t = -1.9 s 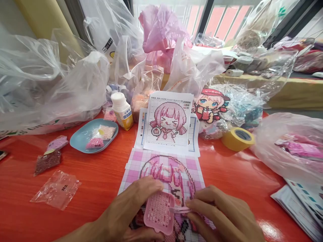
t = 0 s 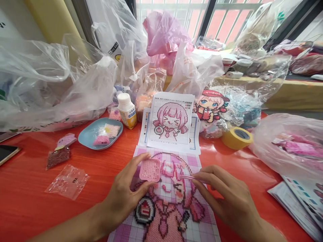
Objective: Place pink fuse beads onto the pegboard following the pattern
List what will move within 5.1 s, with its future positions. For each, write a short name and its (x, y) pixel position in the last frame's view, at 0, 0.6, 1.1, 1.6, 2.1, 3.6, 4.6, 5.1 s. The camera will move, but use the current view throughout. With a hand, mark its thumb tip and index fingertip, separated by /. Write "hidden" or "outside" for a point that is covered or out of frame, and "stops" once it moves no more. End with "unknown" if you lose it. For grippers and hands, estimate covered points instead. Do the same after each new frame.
small pink square bead tray: (150, 170) (151, 173) (152, 174) (152, 175) (152, 175) (153, 177) (158, 189) (159, 192)
pink tweezers: (191, 177) (192, 173) (192, 173) (192, 172) (192, 173) (182, 180) (182, 184) (180, 186)
left hand: (152, 180)/(148, 156) (154, 183)/(150, 158) (155, 184)/(152, 158) (155, 186)/(153, 160) (155, 185)/(153, 159) (155, 187)/(153, 161) (158, 204)/(159, 171) (159, 210)/(161, 175)
right hand: (197, 180)/(195, 180) (198, 178)/(196, 176) (197, 177)/(197, 177) (196, 176)/(197, 176) (198, 177)/(197, 176) (189, 183)/(186, 181) (192, 189)/(184, 183) (190, 192)/(182, 186)

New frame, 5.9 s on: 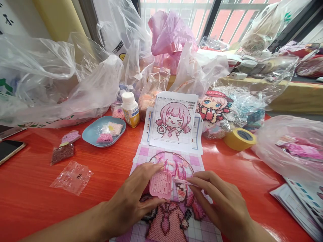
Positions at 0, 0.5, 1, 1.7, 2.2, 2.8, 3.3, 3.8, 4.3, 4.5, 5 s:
small pink square bead tray: (160, 184) (158, 180) (159, 180) (159, 181) (158, 181) (161, 186) (163, 192) (163, 192) (163, 190) (161, 186) (158, 179)
pink tweezers: (185, 182) (186, 179) (185, 179) (185, 179) (185, 179) (185, 184) (183, 189) (182, 189) (184, 189) (184, 187) (186, 182)
left hand: (161, 200)/(161, 167) (159, 192)/(158, 162) (160, 194)/(159, 164) (160, 193)/(160, 163) (159, 193)/(159, 163) (162, 203)/(164, 170) (165, 213)/(166, 174) (165, 214)/(166, 174) (164, 212)/(166, 174) (163, 204)/(164, 171) (159, 194)/(158, 164)
right hand: (195, 187)/(188, 181) (194, 183)/(191, 179) (193, 183)/(189, 180) (192, 183)/(188, 180) (193, 183)/(189, 180) (193, 187)/(188, 183) (190, 192)/(185, 187) (190, 192)/(184, 187) (191, 192)/(185, 187) (192, 191)/(186, 185) (193, 185)/(188, 181)

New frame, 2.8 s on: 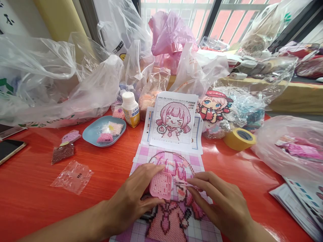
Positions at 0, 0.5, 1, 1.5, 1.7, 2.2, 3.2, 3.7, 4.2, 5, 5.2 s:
small pink square bead tray: (161, 185) (163, 191) (163, 191) (163, 189) (161, 185) (158, 179) (158, 178) (157, 179) (159, 180) (162, 187) (162, 188)
left hand: (162, 202)/(164, 169) (165, 212)/(166, 173) (165, 213)/(166, 174) (164, 211)/(166, 173) (163, 204)/(164, 170) (159, 193)/(158, 163) (159, 190)/(157, 162) (160, 191)/(159, 162) (161, 194)/(161, 165) (162, 202)/(164, 171) (163, 203)/(165, 173)
right hand: (193, 186)/(188, 182) (190, 191)/(185, 186) (189, 191)/(184, 186) (191, 191)/(185, 186) (192, 190)/(186, 184) (192, 185)/(188, 181) (192, 183)/(188, 180) (192, 183)/(188, 180) (193, 185)/(189, 181) (188, 191)/(182, 187) (187, 191)/(182, 187)

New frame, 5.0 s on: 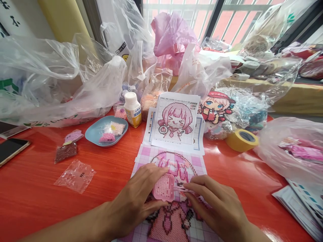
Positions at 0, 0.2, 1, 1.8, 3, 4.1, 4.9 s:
small pink square bead tray: (164, 187) (165, 188) (164, 185) (157, 172) (159, 175) (164, 186) (166, 194)
pink tweezers: (184, 189) (183, 189) (185, 187) (188, 179) (188, 180) (186, 185) (186, 183)
left hand: (164, 202)/(166, 171) (165, 203)/(167, 173) (166, 202)/(167, 171) (158, 183)/(161, 159) (160, 186)/(160, 161) (167, 206)/(166, 171) (167, 215)/(171, 175)
right hand: (190, 191)/(184, 187) (189, 191)/(184, 188) (193, 189)/(188, 186) (196, 183)/(192, 180) (195, 183)/(192, 181) (193, 188)/(189, 183) (194, 187)/(189, 182)

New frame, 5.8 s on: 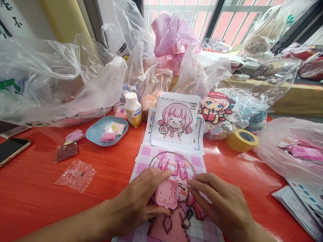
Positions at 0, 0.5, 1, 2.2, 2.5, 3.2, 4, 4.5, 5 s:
small pink square bead tray: (167, 194) (165, 189) (158, 174) (157, 170) (158, 172) (166, 192) (167, 195) stops
pink tweezers: (186, 183) (187, 183) (188, 181) (188, 181) (187, 181) (186, 190) (183, 193) stops
left hand: (168, 215)/(172, 175) (167, 209)/(170, 171) (161, 186)/(159, 158) (159, 181)/(156, 154) (160, 182)/(158, 156) (166, 210)/(171, 175) (168, 215)/(173, 176) stops
right hand: (194, 188)/(188, 182) (196, 186)/(191, 183) (195, 184)/(192, 181) (194, 185)/(190, 181) (195, 185)/(190, 181) (194, 191)/(189, 186) (192, 196)/(185, 191) stops

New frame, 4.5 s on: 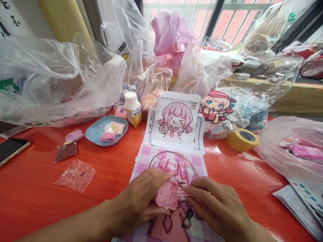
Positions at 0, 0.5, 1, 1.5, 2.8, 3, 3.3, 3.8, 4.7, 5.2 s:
small pink square bead tray: (167, 195) (167, 195) (164, 186) (156, 169) (162, 180) (164, 185) (166, 190) (166, 192) (166, 189) (160, 176)
pink tweezers: (182, 192) (182, 193) (189, 187) (188, 183) (186, 188) (186, 190) (183, 192) (182, 194) (186, 190) (188, 181)
left hand: (167, 214)/(172, 176) (168, 214)/(173, 176) (166, 205)/(167, 169) (159, 180)/(154, 151) (165, 194)/(163, 162) (168, 204)/(168, 168) (168, 212)/(171, 174) (170, 213)/(173, 173) (168, 208)/(170, 172) (161, 188)/(158, 158)
right hand: (192, 195)/(185, 189) (192, 195)/(185, 190) (197, 188)/(193, 184) (195, 186)/(192, 182) (195, 189)/(189, 184) (194, 192)/(188, 187) (194, 194)/(187, 189) (191, 196)/(186, 191) (194, 191)/(189, 187) (195, 184)/(192, 181)

